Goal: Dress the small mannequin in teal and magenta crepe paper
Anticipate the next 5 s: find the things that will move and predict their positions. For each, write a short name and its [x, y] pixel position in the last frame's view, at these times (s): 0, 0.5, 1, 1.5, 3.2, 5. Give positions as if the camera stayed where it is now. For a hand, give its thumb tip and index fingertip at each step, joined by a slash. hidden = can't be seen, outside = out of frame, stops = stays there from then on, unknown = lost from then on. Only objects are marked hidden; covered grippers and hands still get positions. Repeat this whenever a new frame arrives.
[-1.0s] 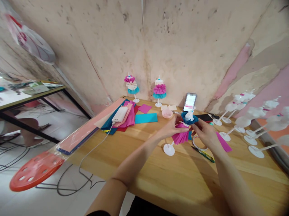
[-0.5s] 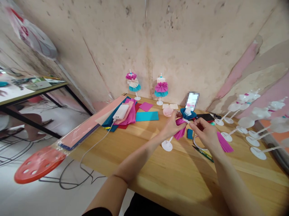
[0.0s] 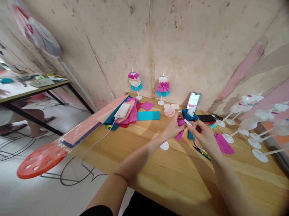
small mannequin in teal bodice and magenta skirt: [182, 123] [183, 122] [183, 122] [182, 123] [176, 122] [186, 120]
thin white tape backing strip: [188, 122] [187, 121] [189, 122] [190, 124] [175, 161] [175, 161]
left hand: [185, 125]/[184, 119] [186, 124]/[183, 119] [186, 124]/[184, 120] [185, 124]/[183, 119] [174, 112]/[178, 110] [186, 130]/[182, 117]
right hand: [189, 127]/[194, 130] [191, 127]/[195, 131] [193, 126]/[197, 130] [192, 127]/[197, 132] [172, 139]/[170, 141] [181, 131]/[182, 132]

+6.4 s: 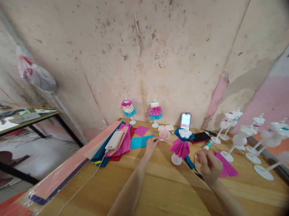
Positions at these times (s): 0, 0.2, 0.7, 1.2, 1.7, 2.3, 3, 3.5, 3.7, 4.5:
left hand: [162, 138]/[162, 140] [164, 142]/[164, 138] [185, 142]/[182, 135] [183, 141]/[181, 133] [184, 139]/[182, 131] [185, 141]/[182, 130] [181, 138]/[182, 137] [181, 138]/[182, 136] [181, 139]/[182, 135] [182, 142]/[181, 143]
right hand: [198, 153]/[196, 155] [199, 142]/[197, 131] [188, 140]/[188, 136] [188, 140]/[187, 136] [188, 139]/[186, 134] [187, 139]/[186, 136] [185, 141]/[184, 136] [185, 140]/[185, 136] [185, 140]/[185, 135] [188, 140]/[186, 137]

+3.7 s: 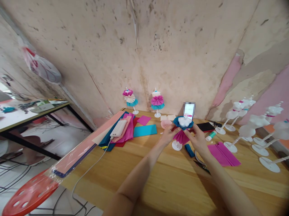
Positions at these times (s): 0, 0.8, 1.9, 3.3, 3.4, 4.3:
left hand: [181, 129]/[182, 125] [182, 132]/[181, 133] unknown
right hand: [185, 130]/[185, 125] [188, 131]/[186, 127] [190, 118]/[189, 125] [180, 137]/[183, 129] [179, 135]/[181, 131] [178, 134]/[179, 123]

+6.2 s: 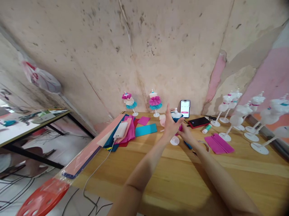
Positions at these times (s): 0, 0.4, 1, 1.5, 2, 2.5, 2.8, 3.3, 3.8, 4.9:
long dark teal crepe paper strip: [188, 145] [188, 145] [188, 145] [185, 143] [187, 149] [183, 153] [184, 153] [184, 153] [185, 156] [191, 146]
left hand: [184, 118]/[170, 104] [153, 123]/[156, 122] [164, 135]/[165, 132] [173, 143]/[172, 136] [175, 143]/[175, 141] [179, 151]/[179, 152] [178, 150]/[178, 150] [176, 148]/[174, 144] [180, 151]/[180, 152] [170, 143]/[171, 140]
right hand: [175, 130]/[176, 121] [176, 137]/[176, 132] [184, 130]/[184, 128] [184, 147]/[185, 148] [188, 147]/[187, 149] [184, 153]/[184, 152] [187, 151]/[183, 148] [184, 152]/[182, 152] [183, 152]/[182, 152] [202, 149]/[204, 150]

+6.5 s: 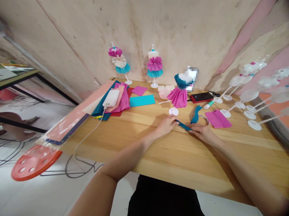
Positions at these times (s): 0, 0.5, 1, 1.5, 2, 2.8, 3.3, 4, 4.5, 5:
long dark teal crepe paper strip: [191, 125] [194, 118] [192, 123] [188, 123] [187, 124] [184, 122] [182, 123] [188, 125] [184, 120] [180, 119]
yellow-green thread snips: [209, 129] [209, 129] [209, 129] [209, 129] [209, 129] [209, 129] [199, 126] hidden hidden [206, 126]
creased magenta crepe paper sheet: [218, 119] [218, 119] [218, 119] [218, 119] [218, 119] [222, 118] [225, 118] stops
coiled white cable: [202, 121] [202, 121] [202, 121] [202, 121] [201, 120] [199, 119] [211, 117] stops
left hand: [180, 123]/[180, 123] [184, 122]/[182, 124] [188, 137]/[190, 138] [186, 137]/[188, 127] [186, 147]/[186, 128] [183, 151]/[183, 130] [183, 148]/[182, 127] [185, 149]/[188, 129] [186, 144]/[185, 124] [182, 141]/[183, 140]
right hand: [191, 132]/[186, 132] [187, 130]/[181, 124] [190, 147]/[187, 146] [188, 149]/[185, 150] [192, 119]/[192, 117] [202, 119]/[198, 113] [205, 131]/[201, 125] [190, 113]/[187, 107] [187, 115]/[185, 108] [188, 141]/[186, 140]

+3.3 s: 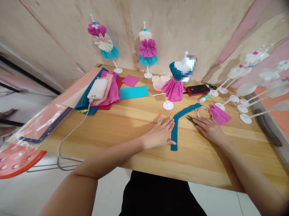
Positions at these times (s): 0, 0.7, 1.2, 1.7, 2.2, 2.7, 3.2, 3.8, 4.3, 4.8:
long dark teal crepe paper strip: [177, 118] [183, 120] [179, 114] [175, 113] stops
yellow-green thread snips: [194, 122] hidden hidden [201, 120] stops
left hand: [177, 143]/[176, 122] [179, 144]/[182, 124] [180, 140]/[180, 119] [176, 136]/[177, 135] [174, 136]/[176, 135] [174, 135]/[176, 135] [176, 138]/[175, 134] [175, 134]/[175, 135] stops
right hand: [200, 126]/[196, 119] [185, 107]/[183, 100] [182, 109]/[181, 101] [182, 136]/[180, 135] [180, 138]/[179, 135] [180, 137]/[179, 135] [181, 135]/[180, 136] stops

